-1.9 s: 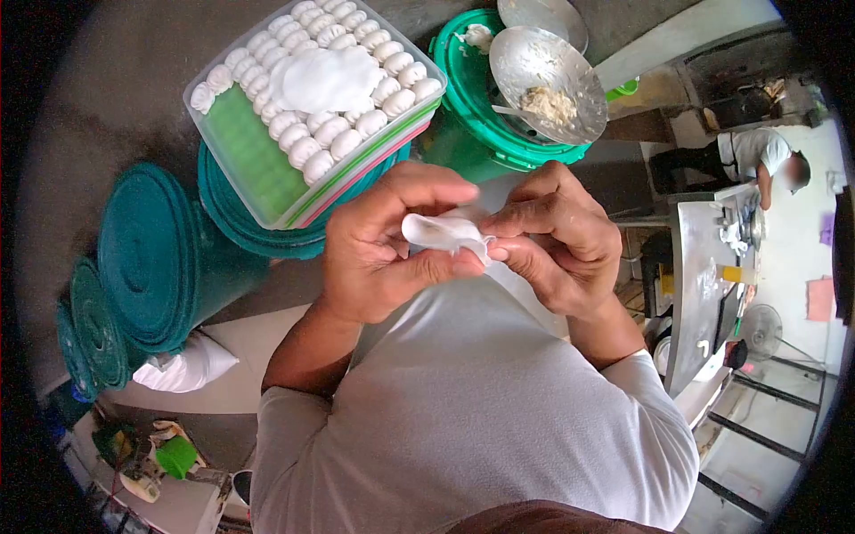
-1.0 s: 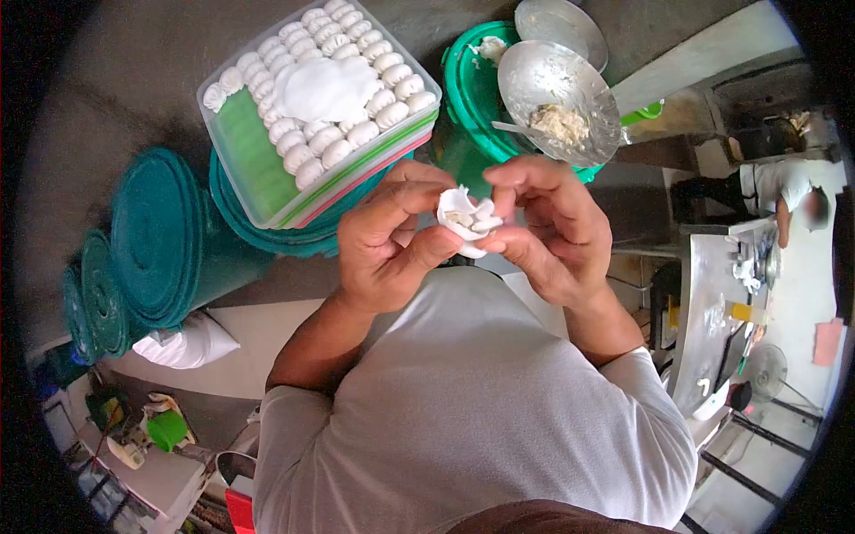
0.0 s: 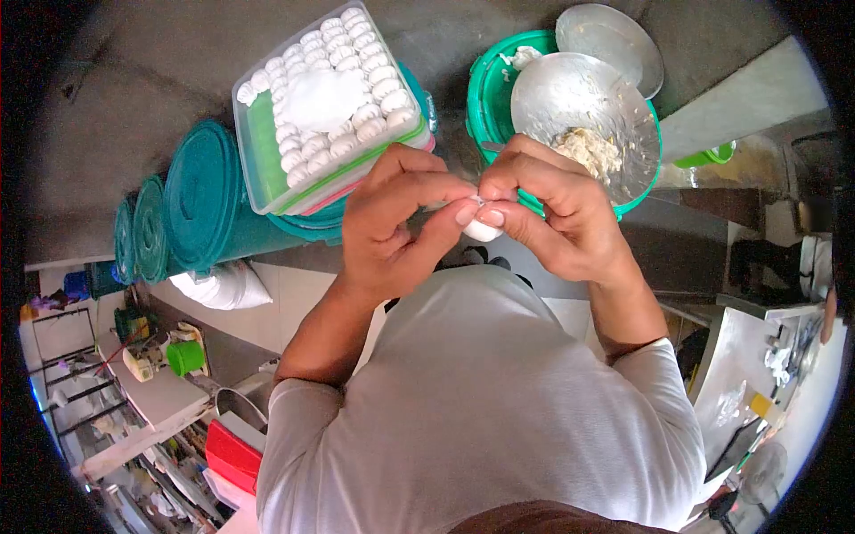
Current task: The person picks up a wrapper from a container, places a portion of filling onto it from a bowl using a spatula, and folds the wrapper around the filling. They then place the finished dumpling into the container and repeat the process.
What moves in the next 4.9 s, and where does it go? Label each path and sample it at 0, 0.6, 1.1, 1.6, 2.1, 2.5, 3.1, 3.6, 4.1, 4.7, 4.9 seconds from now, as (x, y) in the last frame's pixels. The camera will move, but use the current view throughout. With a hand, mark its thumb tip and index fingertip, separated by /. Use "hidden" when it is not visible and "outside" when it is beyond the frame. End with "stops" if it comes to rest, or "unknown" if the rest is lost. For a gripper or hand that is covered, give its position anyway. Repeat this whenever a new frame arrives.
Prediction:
white pleated dumpling: (481, 223) (307, 145) (266, 157) (222, 102) (252, 91) (254, 89) hidden hidden hidden (258, 91) (258, 91)
stack of white dough wrappers: (322, 99) (322, 99) (322, 99) (322, 99) (322, 99) (322, 99) (322, 99) (322, 99) (320, 101) (295, 84) (310, 86)
left hand: (468, 205)/(464, 180) (300, 152)/(313, 111) (266, 166)/(267, 135) (229, 104)/(222, 90) (255, 91)/(252, 77) (256, 86)/(253, 74) (244, 99)/(246, 92) (290, 79)/(285, 77) (287, 79)/(285, 77) (292, 87)/(302, 83) (304, 89)/(315, 84)
right hand: (485, 211)/(491, 195) (325, 142)/(340, 127) (274, 141)/(299, 151) (255, 77)/(258, 71) (274, 69)/(272, 64) (275, 69)/(272, 66) (319, 39)/(323, 33) (318, 67)/(321, 62) (299, 68)/(299, 66) (302, 88)/(320, 86) (326, 89)/(338, 89)

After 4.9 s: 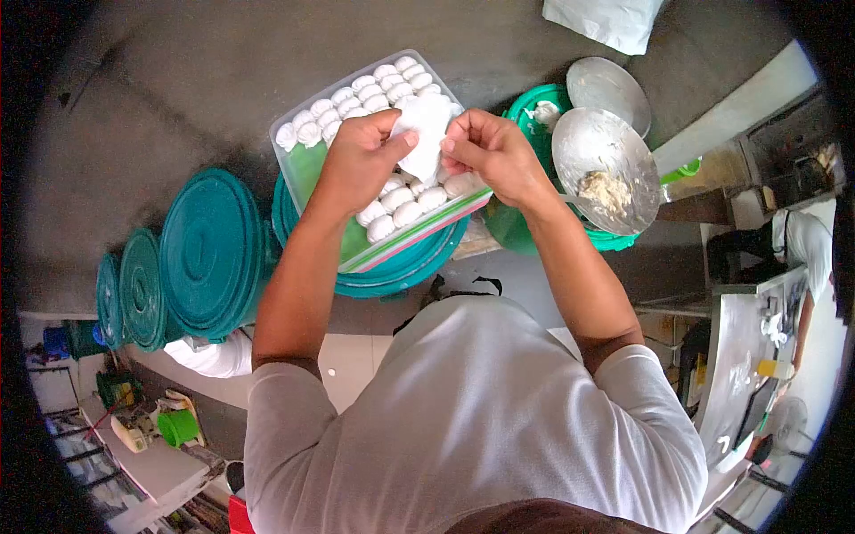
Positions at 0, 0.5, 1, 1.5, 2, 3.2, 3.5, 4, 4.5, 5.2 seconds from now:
stack of white dough wrappers: (422, 135) (429, 139) (432, 144) (421, 144) (420, 148) (347, 152) stops
single white dough wrapper: hidden hidden hidden (422, 142) (419, 146) (474, 143) (472, 138) (468, 127) (591, 187) (656, 247)
flat metal spatula: (573, 200) (573, 200) (573, 200) (573, 200) (573, 200) (573, 200) (573, 200) (573, 200) (582, 198) (594, 196)
left hand: (416, 137)/(423, 133) (426, 136)/(435, 124) (425, 140)/(437, 121) (411, 130)/(427, 112) (404, 132)/(415, 110) (445, 148)/(447, 122) (451, 128)/(456, 115) (458, 124)/(460, 106) (592, 187)/(589, 175) (587, 193)/(592, 190)
right hand: (442, 140)/(449, 141) (453, 152)/(464, 148) (442, 146)/(446, 143) (460, 126)/(448, 133) (442, 127)/(438, 126) (503, 110)/(476, 106) (494, 167)/(486, 134) (552, 89)/(560, 88) (627, 175)/(564, 154) (660, 237)/(649, 238)

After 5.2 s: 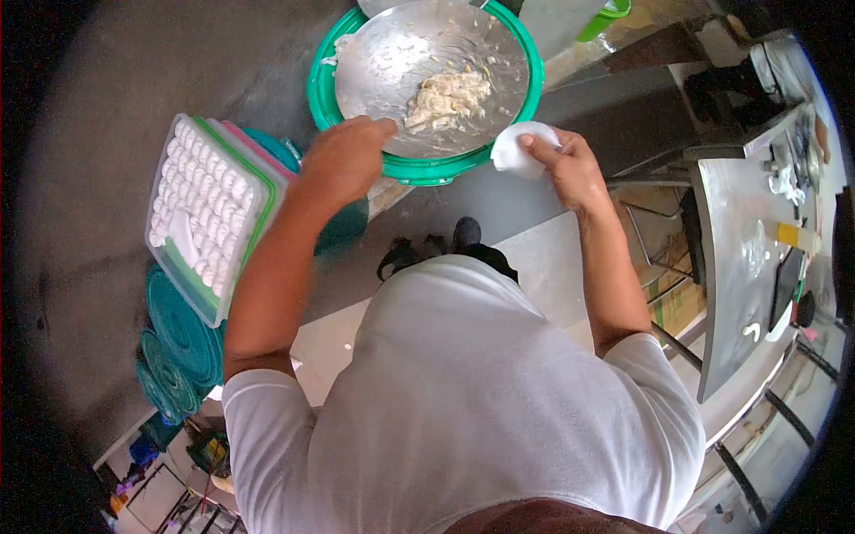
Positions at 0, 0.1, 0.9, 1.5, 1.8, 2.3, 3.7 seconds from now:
flat metal spatula: (398, 127) (387, 117) (406, 136) (479, 152) (416, 132) (409, 138) (477, 157)
left hand: (365, 141)/(385, 126) (356, 139)/(377, 120) (377, 150)/(391, 139) (435, 176)/(448, 160) (388, 148)/(394, 137) (377, 148)/(385, 139) (435, 187)/(449, 171)
right hand: (520, 134)/(512, 140) (535, 139)/(523, 139) (557, 117)/(521, 125) (550, 116)/(524, 116) (543, 120)/(520, 123) (542, 124)/(517, 125) (543, 116)/(516, 118)

